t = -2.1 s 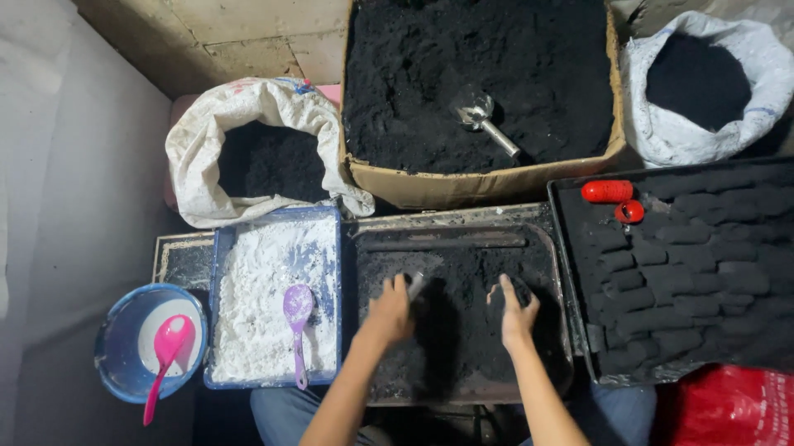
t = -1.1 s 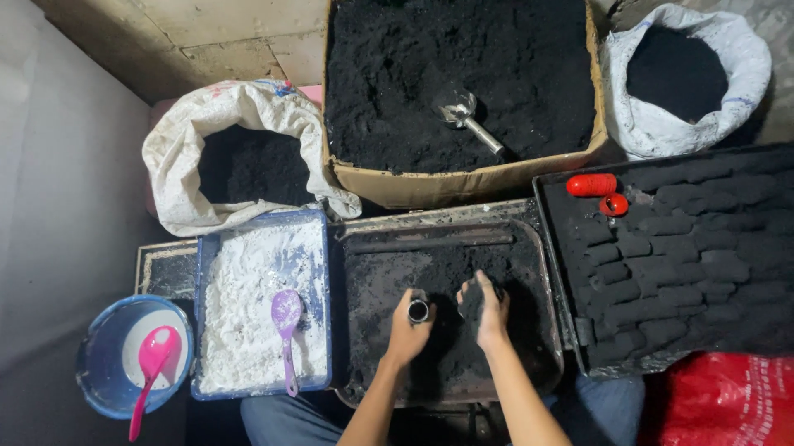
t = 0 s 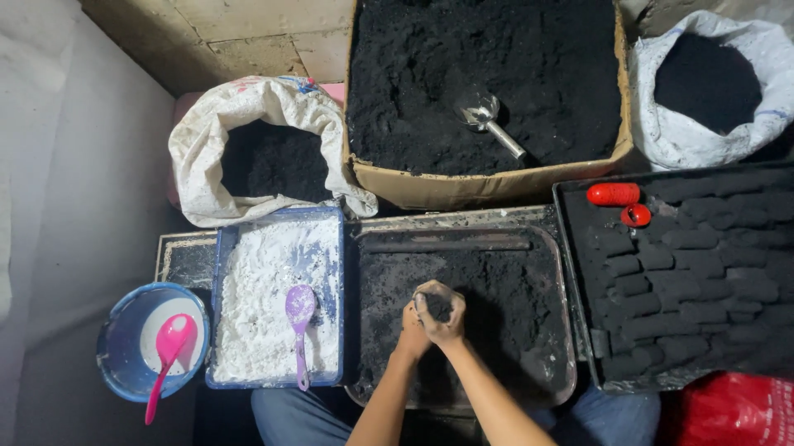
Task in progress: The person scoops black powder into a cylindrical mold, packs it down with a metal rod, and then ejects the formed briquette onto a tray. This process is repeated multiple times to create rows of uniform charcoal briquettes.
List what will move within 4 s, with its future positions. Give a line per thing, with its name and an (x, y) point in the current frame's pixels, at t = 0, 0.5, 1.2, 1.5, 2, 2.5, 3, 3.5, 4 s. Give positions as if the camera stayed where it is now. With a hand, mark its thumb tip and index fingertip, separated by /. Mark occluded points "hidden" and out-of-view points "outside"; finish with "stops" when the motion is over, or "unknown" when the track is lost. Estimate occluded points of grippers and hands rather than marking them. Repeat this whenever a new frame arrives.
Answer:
right hand: (416, 293)/(416, 300) (425, 301)/(411, 301) (426, 298)/(415, 290) (427, 294)/(417, 288) (464, 314)/(484, 280) (466, 315)/(473, 299) (440, 272)/(443, 286) (455, 297)/(465, 275) (462, 326)/(454, 297)

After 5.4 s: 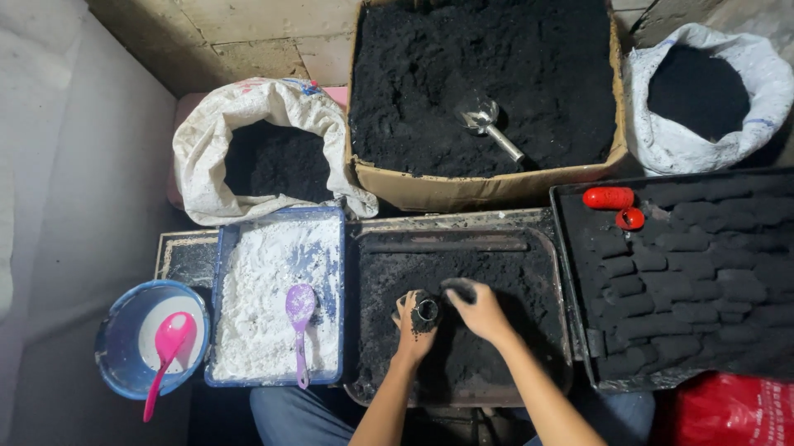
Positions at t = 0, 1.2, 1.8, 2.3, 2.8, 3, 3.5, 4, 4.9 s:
long dark metal rod: (447, 247) (447, 247) (447, 247) (447, 247) (447, 247) (447, 247) (502, 216) (490, 294) (439, 324)
left hand: (444, 315)/(431, 297) (437, 322)/(428, 305) (425, 327)/(411, 295) (446, 326)/(417, 287) (444, 298)/(432, 307) (441, 299)/(429, 308) (441, 299)/(431, 305) (442, 300)/(432, 305) (436, 311)/(430, 313)
right hand: (444, 290)/(444, 284) (465, 326)/(461, 302) (450, 292)/(451, 289) (471, 291)/(472, 272) (423, 256)/(424, 238) (430, 257)/(411, 236) (470, 216)/(477, 217) (462, 275)/(473, 308) (408, 323)/(439, 335)

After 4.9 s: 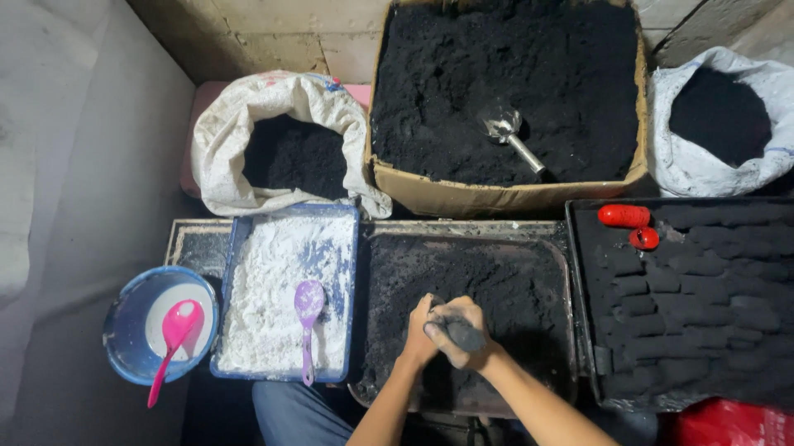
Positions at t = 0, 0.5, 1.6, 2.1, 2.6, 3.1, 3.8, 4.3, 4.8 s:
long dark metal rod: (455, 328) (463, 316) (459, 307) (464, 307) (457, 313) (461, 324) (480, 326) (510, 304) (493, 315)
left hand: (447, 314)/(441, 316) (446, 323)/(465, 283) (466, 321)/(465, 316) (462, 319)/(464, 317) (457, 319)/(441, 329) (460, 326)/(444, 328) (449, 317)/(450, 313) stops
right hand: (426, 325)/(456, 339) (434, 311)/(457, 330) (442, 302)/(467, 332) (450, 301)/(473, 334) (436, 317)/(456, 344) (437, 321)/(463, 352) (468, 321)/(488, 352) (499, 302)/(513, 334) (494, 302)/(496, 327)

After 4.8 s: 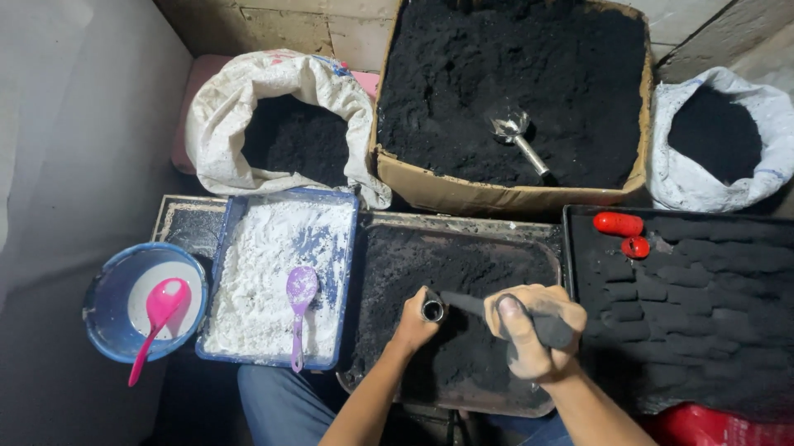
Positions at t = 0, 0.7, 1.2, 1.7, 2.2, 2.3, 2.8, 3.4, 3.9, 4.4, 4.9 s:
long dark metal rod: (502, 315) (493, 326) (461, 306) (473, 323) (474, 340) (474, 327) (476, 318) (474, 312) (461, 309) (472, 318) (479, 314)
right hand: (505, 302)/(506, 326) (503, 315)/(505, 354) (435, 299)/(465, 324) (449, 306)/(466, 343) (456, 340)/(478, 365) (453, 317)/(470, 343) (461, 315)/(461, 332) (450, 313)/(478, 327) (442, 287)/(460, 319) (448, 315)/(469, 339) (455, 323)/(484, 337)

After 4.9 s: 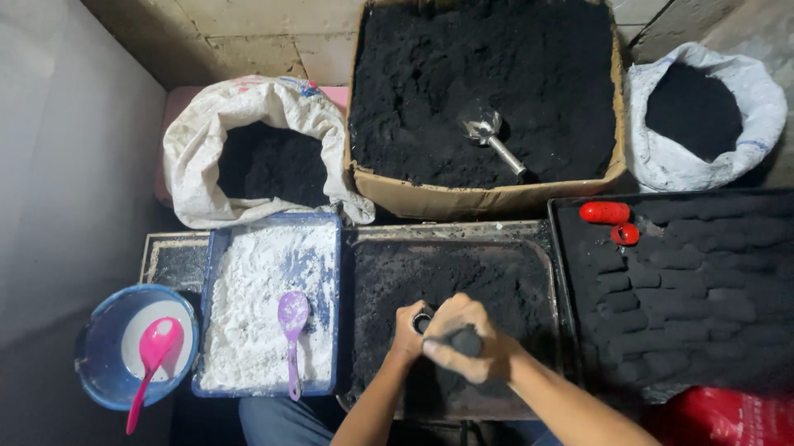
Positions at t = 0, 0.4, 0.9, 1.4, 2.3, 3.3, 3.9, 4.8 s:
long dark metal rod: (452, 337) (446, 344) (447, 333) (450, 348) (442, 337) (442, 352) (457, 365) (456, 337)
right hand: (426, 349)/(459, 359) (422, 343)/(428, 357) (417, 327)/(452, 352) (430, 351)/(439, 366) (416, 331)/(434, 352) (414, 344)/(438, 371) (443, 369)/(466, 397) (434, 322)/(458, 353)

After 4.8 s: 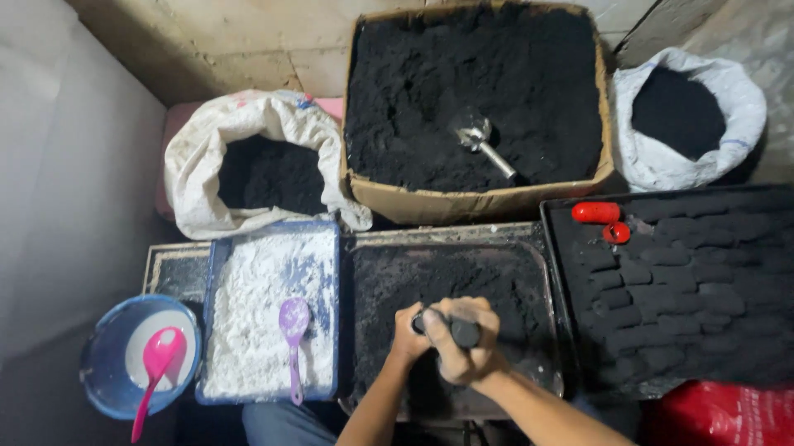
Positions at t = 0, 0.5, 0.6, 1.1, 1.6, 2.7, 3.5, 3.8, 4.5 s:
silver cylindrical tube mold: (418, 323) (418, 322) (417, 322) hidden hidden (441, 330) (414, 312) (417, 313) (418, 319)
long dark metal rod: (449, 328) (424, 344) (425, 355) (427, 337) (424, 329) (512, 401) (489, 387) (489, 389) (482, 395)
left hand: (441, 325)/(419, 326) (425, 308)/(416, 324) (437, 316)/(416, 327) (425, 314)/(419, 325) (429, 319)/(420, 327) (431, 318)/(412, 330) (416, 304)/(402, 301) (417, 305)/(411, 304) (417, 311)/(415, 309)
right hand: (428, 314)/(452, 343) (394, 345)/(422, 361) (394, 357)/(430, 367) (399, 329)/(427, 353) (396, 322)/(419, 342) outside/(512, 393) (516, 415)/(509, 399) (516, 418)/(510, 404) (507, 428)/(509, 415)

